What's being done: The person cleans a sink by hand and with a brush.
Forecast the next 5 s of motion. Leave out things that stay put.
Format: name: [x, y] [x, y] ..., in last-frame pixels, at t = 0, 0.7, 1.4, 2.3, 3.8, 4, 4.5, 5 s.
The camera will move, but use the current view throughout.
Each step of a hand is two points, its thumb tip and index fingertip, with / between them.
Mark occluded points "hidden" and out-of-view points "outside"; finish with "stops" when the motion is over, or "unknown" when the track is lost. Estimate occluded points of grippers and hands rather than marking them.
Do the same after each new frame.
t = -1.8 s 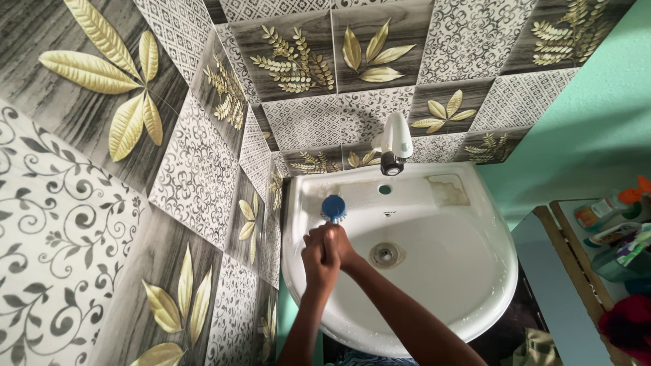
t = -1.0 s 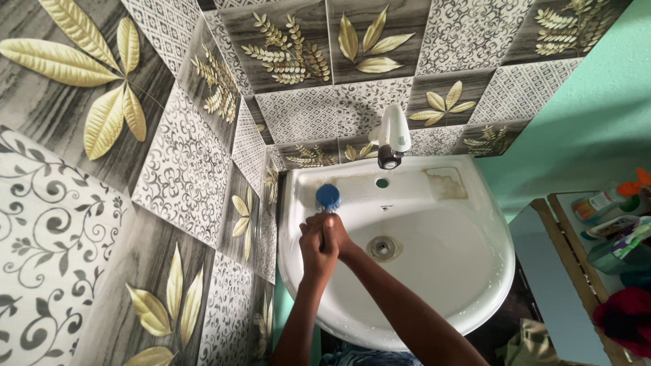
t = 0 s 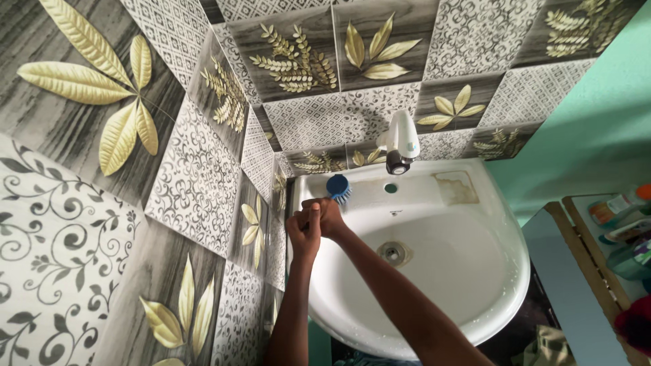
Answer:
blue scrub brush: [337, 188] [325, 189] [325, 191] [330, 202] [322, 203] [325, 204] [330, 210] [332, 210]
left hand: [318, 208]/[316, 227] [332, 205]/[329, 222] [324, 198]/[327, 209] [332, 218]/[333, 225] [340, 227]/[340, 235] [336, 224]/[337, 229] [344, 223]/[338, 241] [345, 222]/[339, 239]
right hand: [301, 221]/[310, 223] [305, 217]/[310, 217] [302, 212]/[313, 217] [302, 227]/[319, 234] [310, 235]/[316, 233] [308, 230]/[315, 232] [313, 231]/[318, 235] [334, 213]/[320, 227]

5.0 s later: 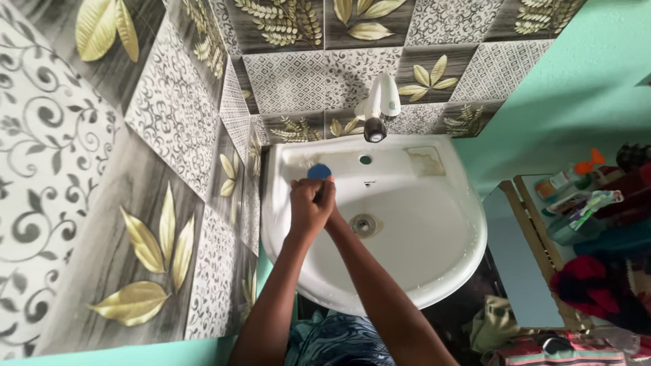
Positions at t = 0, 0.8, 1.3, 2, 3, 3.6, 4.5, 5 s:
blue scrub brush: [319, 173] [316, 172] [316, 175] [314, 162] [318, 169] [312, 172] [318, 166] [307, 156]
left hand: [332, 181]/[325, 198] [326, 192]/[316, 210] [335, 187]/[330, 202] [337, 189]/[330, 201] [342, 189]/[334, 204] [315, 185]/[314, 199] [307, 186]/[308, 207] [325, 192]/[319, 206]
right hand: [320, 179]/[305, 192] [290, 194]/[303, 200] [297, 191]/[307, 202] [295, 183]/[305, 188] [302, 181]/[307, 188] [287, 185]/[299, 198] [287, 194]/[300, 199] [288, 185]/[299, 191]

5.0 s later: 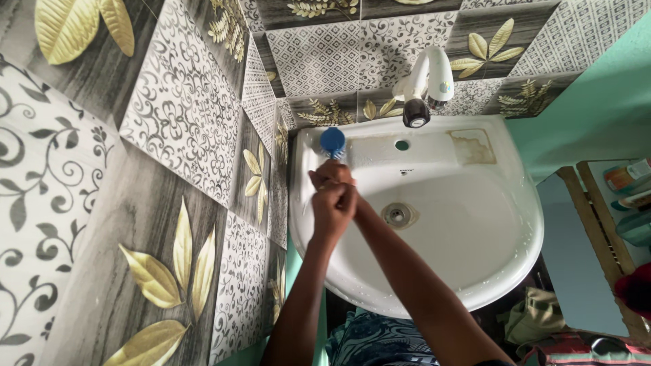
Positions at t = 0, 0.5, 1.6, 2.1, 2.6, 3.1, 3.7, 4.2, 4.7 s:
blue scrub brush: [333, 142] [339, 154] [315, 167] [316, 169] [314, 172] [313, 166] [318, 163] stops
left hand: [353, 182]/[346, 198] [383, 189]/[371, 206] [383, 187]/[368, 206] [372, 178]/[358, 203] [374, 182]/[350, 206] [369, 183]/[346, 205] [377, 203]/[353, 222] [360, 204]/[336, 221] [342, 176]/[337, 198]
right hand: [311, 173]/[322, 179] [326, 184]/[335, 184] [318, 189]/[323, 191] [308, 185]/[315, 191] [305, 187]/[318, 193] [326, 179]/[321, 187] [321, 195]/[328, 199] [301, 190]/[319, 188] [303, 180]/[312, 183]

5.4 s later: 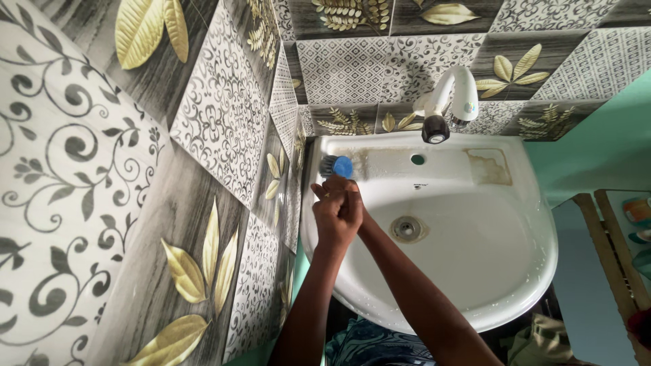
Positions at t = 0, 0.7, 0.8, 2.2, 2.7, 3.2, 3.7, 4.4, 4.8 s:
left hand: [353, 187]/[349, 204] [381, 212]/[364, 231] [378, 206]/[363, 225] [356, 210]/[352, 222] [328, 185]/[338, 207] [335, 188]/[341, 201] [327, 190]/[335, 201] [342, 191]/[344, 204] [345, 186]/[347, 204]
right hand: [314, 184]/[333, 192] [345, 202]/[340, 190] [341, 194]/[335, 186] [331, 192]/[326, 189] [320, 195]/[329, 183] [312, 184]/[329, 192] [310, 184]/[327, 198] [318, 185]/[323, 187] [317, 181]/[333, 192]

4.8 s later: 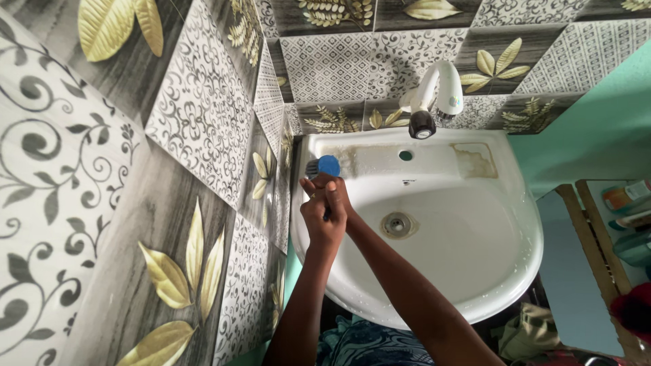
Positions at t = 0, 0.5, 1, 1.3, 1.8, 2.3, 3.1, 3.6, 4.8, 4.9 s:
left hand: [336, 185]/[338, 204] [338, 187]/[341, 202] [320, 186]/[329, 208] [322, 189]/[330, 213] [317, 183]/[324, 209] [315, 185]/[325, 201] [331, 188]/[336, 210] [328, 184]/[335, 199] stops

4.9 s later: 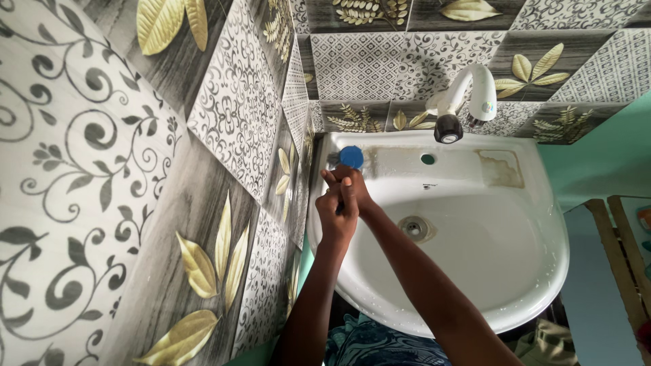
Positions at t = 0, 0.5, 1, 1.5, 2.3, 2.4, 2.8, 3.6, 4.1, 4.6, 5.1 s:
blue scrub brush: [350, 159] [350, 165] [346, 171] [348, 178] [351, 171] [350, 176] [350, 167] [343, 176] [346, 173] stops
left hand: [347, 180]/[349, 201] [350, 180]/[353, 200] [356, 186]/[356, 203] [349, 187]/[351, 210] [338, 182]/[341, 205] [334, 182]/[338, 205] [334, 183]/[337, 201] [352, 188]/[350, 208] [356, 186]/[355, 206] [348, 184]/[350, 206] [344, 186]/[347, 209]
right hand: [325, 175]/[341, 188] [325, 175]/[344, 188] [336, 181]/[342, 193] [323, 183]/[341, 198] [321, 181]/[332, 194] [318, 185]/[328, 196] [317, 179]/[332, 193] [321, 182]/[333, 195] stops

